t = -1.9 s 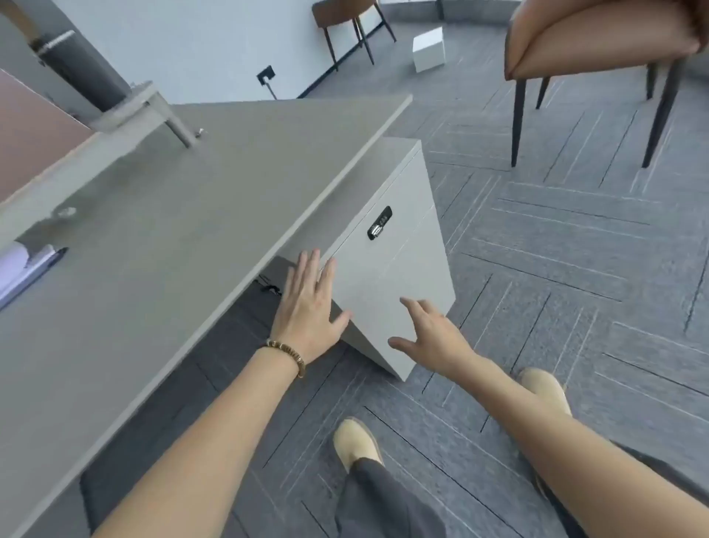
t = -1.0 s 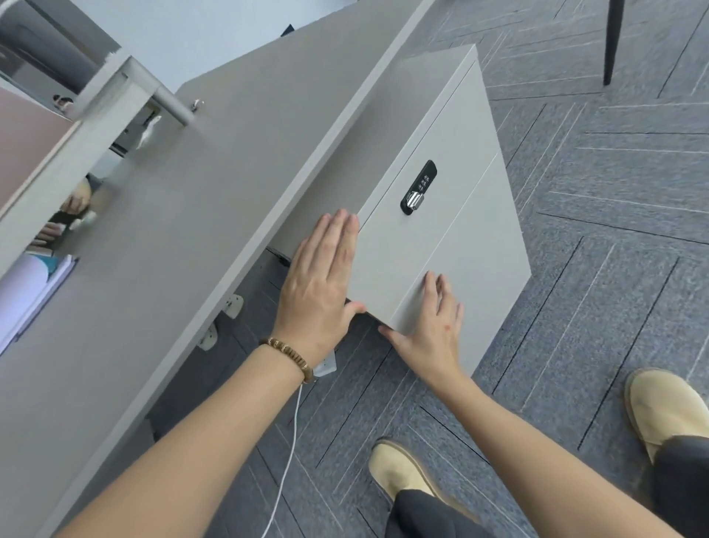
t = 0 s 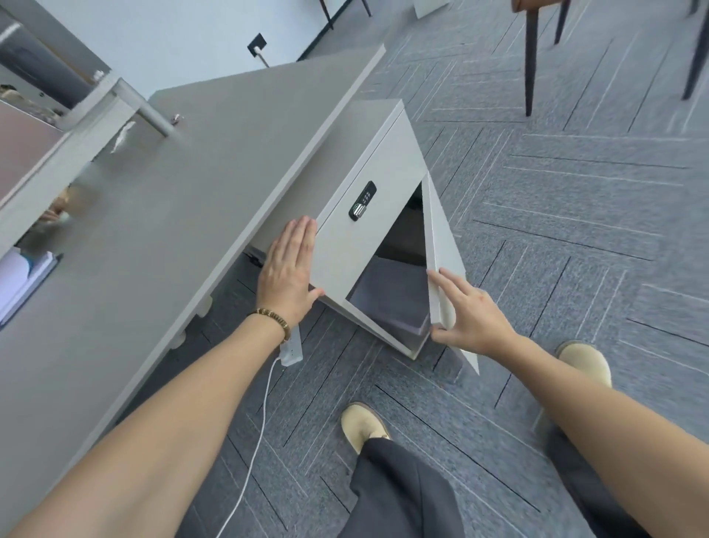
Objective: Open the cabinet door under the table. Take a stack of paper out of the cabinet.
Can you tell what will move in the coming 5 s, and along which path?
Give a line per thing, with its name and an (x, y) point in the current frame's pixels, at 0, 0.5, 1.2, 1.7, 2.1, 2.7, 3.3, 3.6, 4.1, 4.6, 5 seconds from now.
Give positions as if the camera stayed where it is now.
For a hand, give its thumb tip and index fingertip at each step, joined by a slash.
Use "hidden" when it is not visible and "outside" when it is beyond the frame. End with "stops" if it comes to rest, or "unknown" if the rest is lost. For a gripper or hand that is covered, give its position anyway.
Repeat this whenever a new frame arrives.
gray cabinet door: (446, 264) (497, 261) (516, 237) (528, 230) (484, 228) stops
stack of white paper: (393, 293) (393, 293) (393, 293) (393, 293) (393, 293) (393, 293) (403, 289) (405, 292) (419, 299) (419, 303) (428, 308)
left hand: (322, 297)/(306, 222) (321, 298)/(308, 223) (322, 298)/(308, 224) (330, 290)/(309, 222) (400, 294)/(379, 260) (427, 305)/(405, 298) (417, 308)/(390, 320) (419, 310)/(391, 322) (438, 332)/(408, 336) (431, 323)/(417, 340) (431, 332)/(422, 338)
right hand: (433, 332)/(430, 272) (547, 286)/(507, 234) (497, 253)/(535, 185) (457, 238)/(484, 180) (434, 272)/(450, 251) (434, 292)/(442, 273) (421, 288)/(426, 264) (424, 291)/(432, 268) (457, 302)/(459, 293) (446, 304)/(454, 302) (458, 314)/(459, 305)

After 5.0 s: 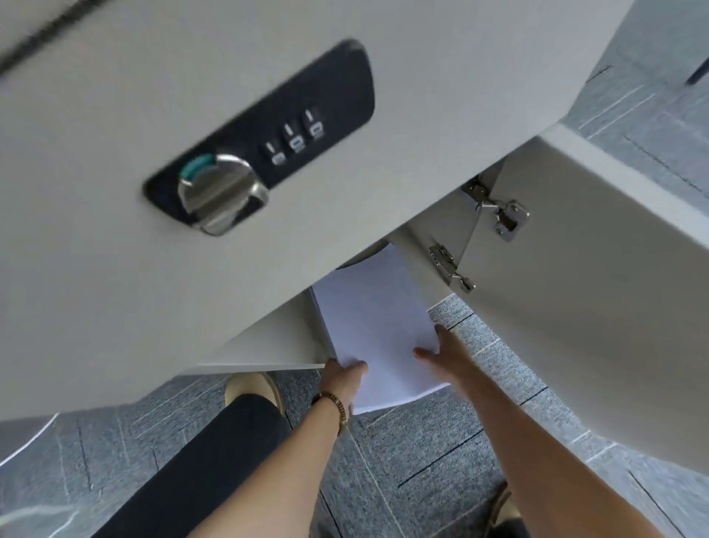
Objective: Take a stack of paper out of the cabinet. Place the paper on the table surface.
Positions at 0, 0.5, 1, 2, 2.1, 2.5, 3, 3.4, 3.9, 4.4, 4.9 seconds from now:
stack of white paper: (379, 329) (426, 515) hidden hidden hidden hidden hidden hidden hidden hidden hidden
left hand: (365, 368)/(350, 363) outside/(372, 493) unknown
right hand: (417, 358)/(426, 338) outside/(521, 512) unknown

